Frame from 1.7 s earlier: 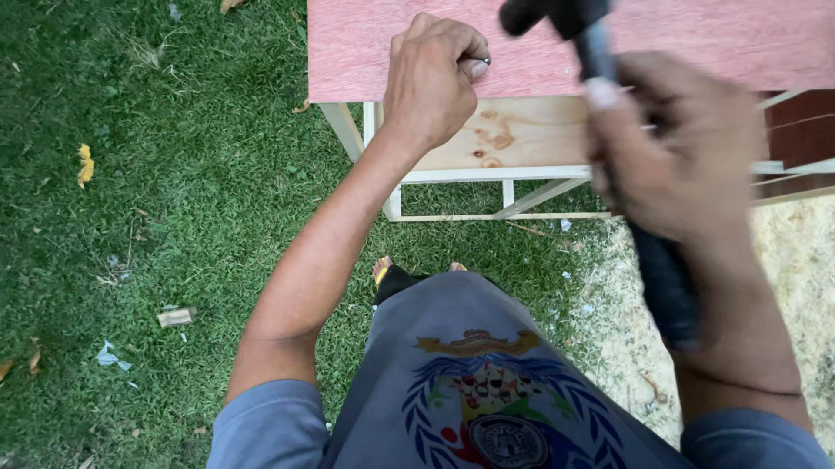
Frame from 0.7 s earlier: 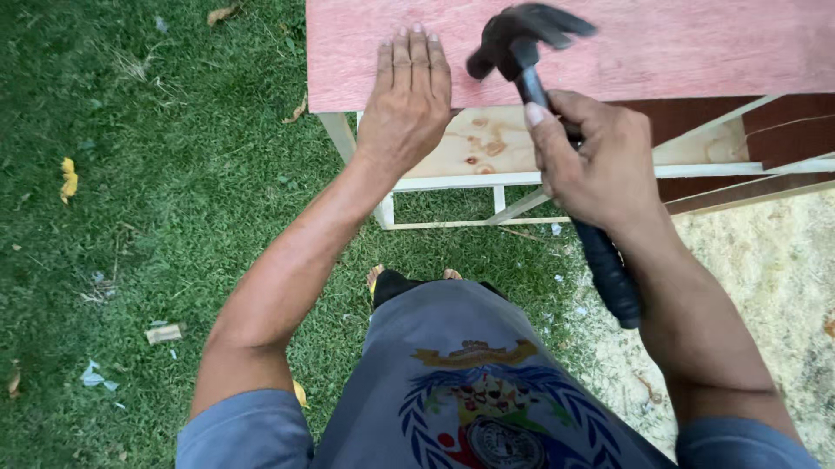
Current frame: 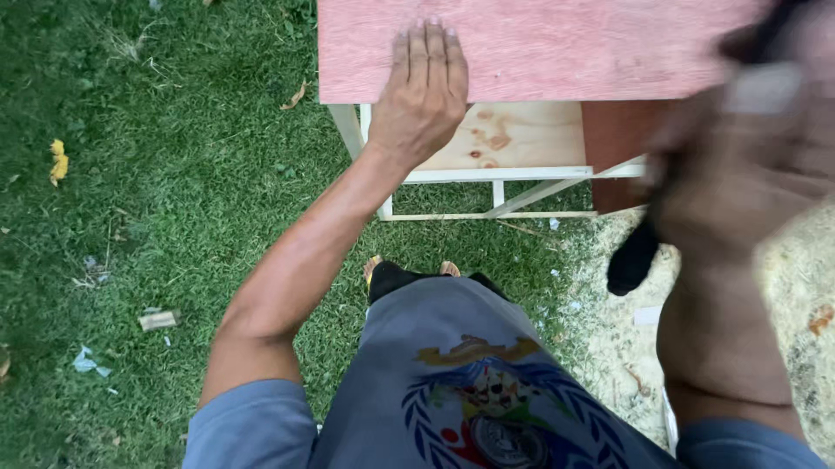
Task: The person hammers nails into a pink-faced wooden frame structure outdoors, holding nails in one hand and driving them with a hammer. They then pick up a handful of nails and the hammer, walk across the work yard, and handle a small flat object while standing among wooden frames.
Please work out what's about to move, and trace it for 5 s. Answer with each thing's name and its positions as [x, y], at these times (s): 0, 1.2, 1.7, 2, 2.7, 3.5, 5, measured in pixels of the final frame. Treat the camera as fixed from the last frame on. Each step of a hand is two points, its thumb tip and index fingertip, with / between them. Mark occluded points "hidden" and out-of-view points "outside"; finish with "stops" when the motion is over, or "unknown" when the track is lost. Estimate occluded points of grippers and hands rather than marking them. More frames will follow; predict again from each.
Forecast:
black claw hammer: [705, 130] [645, 61] [645, 67] [656, 59] [552, 126] [561, 113] [481, 148]
right hand: [648, 78]/[620, 52] outside/[660, 14] [687, 1]/[660, 16] outside/[672, 13] [532, 83]/[529, 74] [540, 93]/[525, 80] [456, 100]/[457, 85]

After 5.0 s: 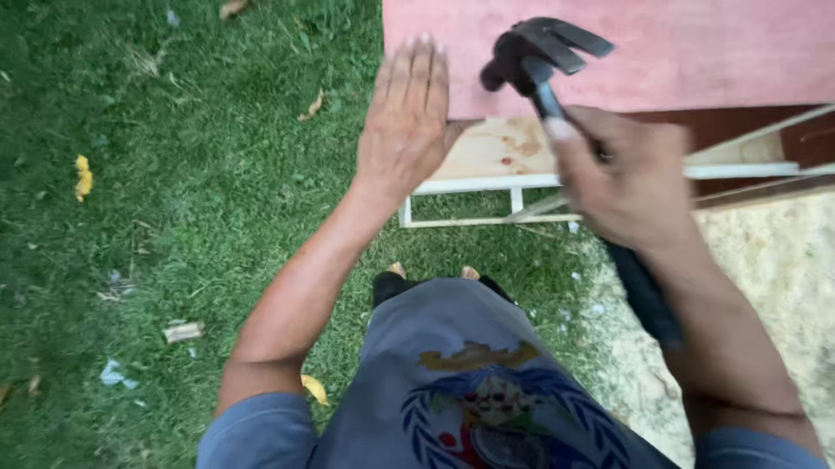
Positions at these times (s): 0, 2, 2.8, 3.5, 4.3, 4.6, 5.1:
black claw hammer: [577, 159] [749, 34] [553, 112] [548, 97] [694, 161] [561, 124] [632, 91]
left hand: [475, 127]/[435, 51] outside [402, 86]/[402, 81] [406, 93]/[406, 86] [399, 32]/[388, 33] stops
right hand: [555, 112]/[549, 96] outside/[746, 4] [542, 78]/[530, 87] [498, 62]/[483, 76] [663, 92]/[620, 122] [554, 109]/[546, 137] [596, 29]/[571, 57]

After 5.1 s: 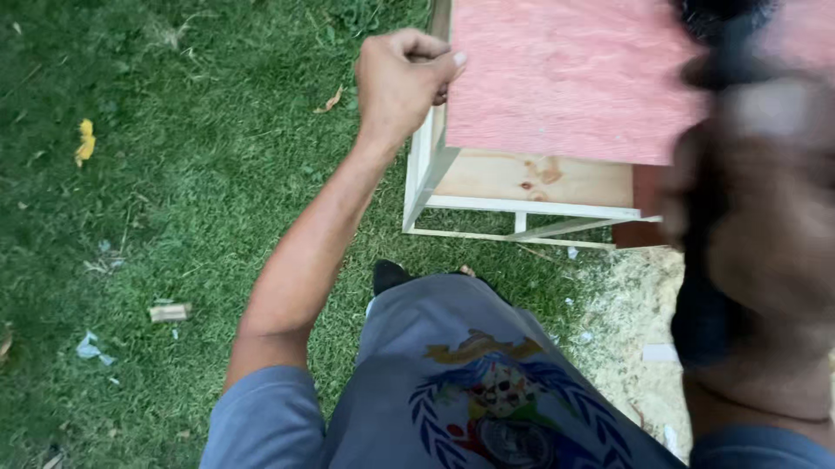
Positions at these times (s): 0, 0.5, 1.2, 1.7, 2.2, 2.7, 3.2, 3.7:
black claw hammer: [718, 169] [664, 166] [756, 123] [785, 108] [745, 106] [612, 114] [697, 140] [742, 128]
left hand: [457, 57]/[448, 59] [531, 27]/[525, 20] [683, 14]/[678, 6] outside unknown
right hand: [696, 109]/[655, 123] [681, 130]/[645, 149] [822, 70]/[773, 79] [834, 76]/[781, 80] [782, 61]/[733, 75] [616, 69]/[594, 73] [713, 97]/[693, 95] [771, 98]/[745, 96]

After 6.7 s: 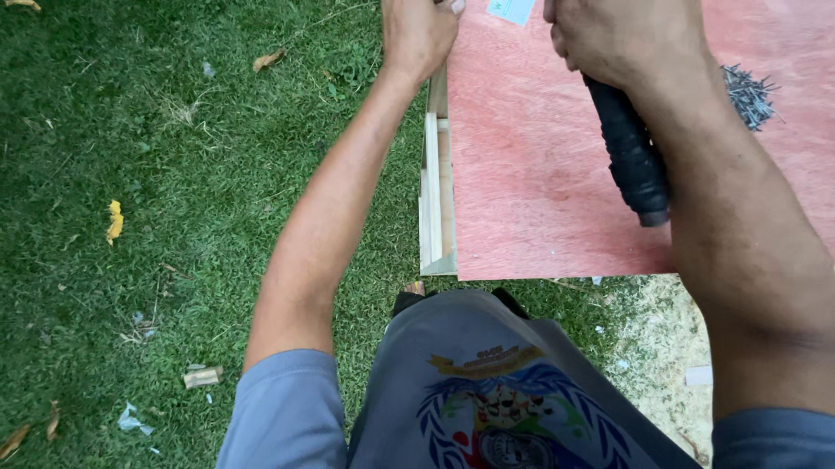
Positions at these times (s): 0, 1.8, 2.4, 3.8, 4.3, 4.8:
black claw hammer: [594, 59] [664, 85] [775, 203] [639, 172] [602, 144] [641, 140]
left hand: outside [478, 24]/[470, 15] [709, 126]/[723, 114] unknown
right hand: [540, 3]/[532, 33] outside/[643, 45] outside/[785, 159] [624, 108]/[606, 122] [581, 66]/[570, 79] [591, 46]/[579, 79]

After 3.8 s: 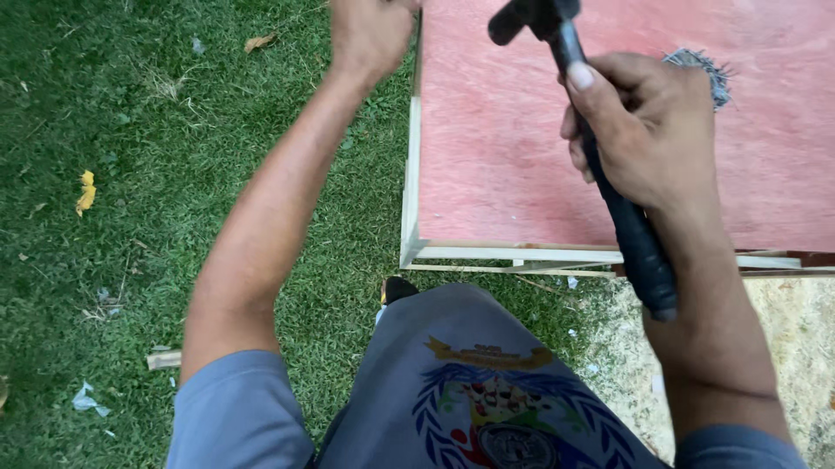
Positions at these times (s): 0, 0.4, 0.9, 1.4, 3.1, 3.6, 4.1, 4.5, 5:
black claw hammer: [594, 137] [561, 108] [593, 99] [607, 68] [731, 199] [752, 183] [698, 176] [566, 181] [569, 186]
right hand: [580, 70]/[566, 88] [542, 26]/[534, 42] [549, 2]/[539, 37] outside [788, 156]/[748, 160] [807, 146]/[758, 155] [720, 129]/[684, 144] [546, 146]/[540, 144] [543, 144]/[539, 145]

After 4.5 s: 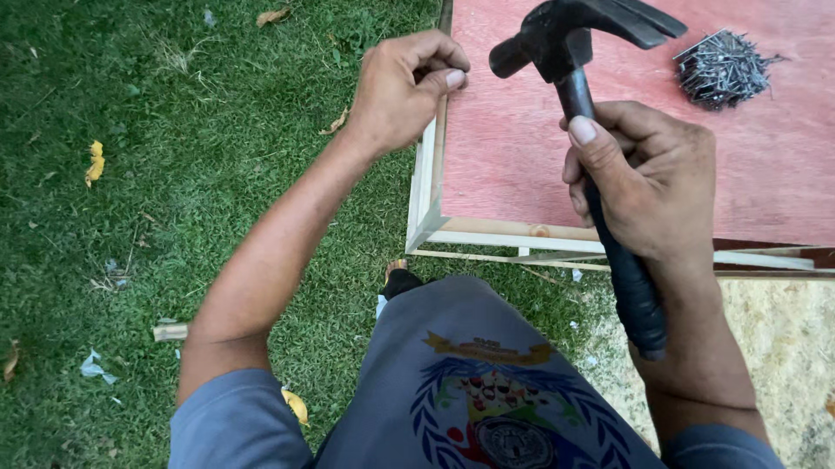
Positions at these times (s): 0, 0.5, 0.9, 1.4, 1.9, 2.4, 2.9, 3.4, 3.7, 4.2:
black claw hammer: [594, 163] [598, 167] [609, 156] [577, 154] [558, 157] [582, 158] [637, 81] [581, 64] [584, 130] [600, 267]
left hand: [458, 75]/[462, 71] [456, 89]/[459, 82] [445, 94]/[462, 89] [444, 91]/[459, 85] [434, 65]/[450, 67] [447, 59]/[495, 60] [453, 66]/[493, 63] [454, 72]/[491, 61] [453, 73]/[495, 69] [443, 67]/[492, 66]
right hand: [577, 125]/[568, 124] [574, 122]/[568, 124] [588, 115]/[583, 114] [558, 128]/[542, 116] [543, 120]/[535, 122] [560, 121]/[550, 109] outside/[607, 10] outside/[556, 26] [580, 80]/[573, 107] [589, 240]/[576, 217]

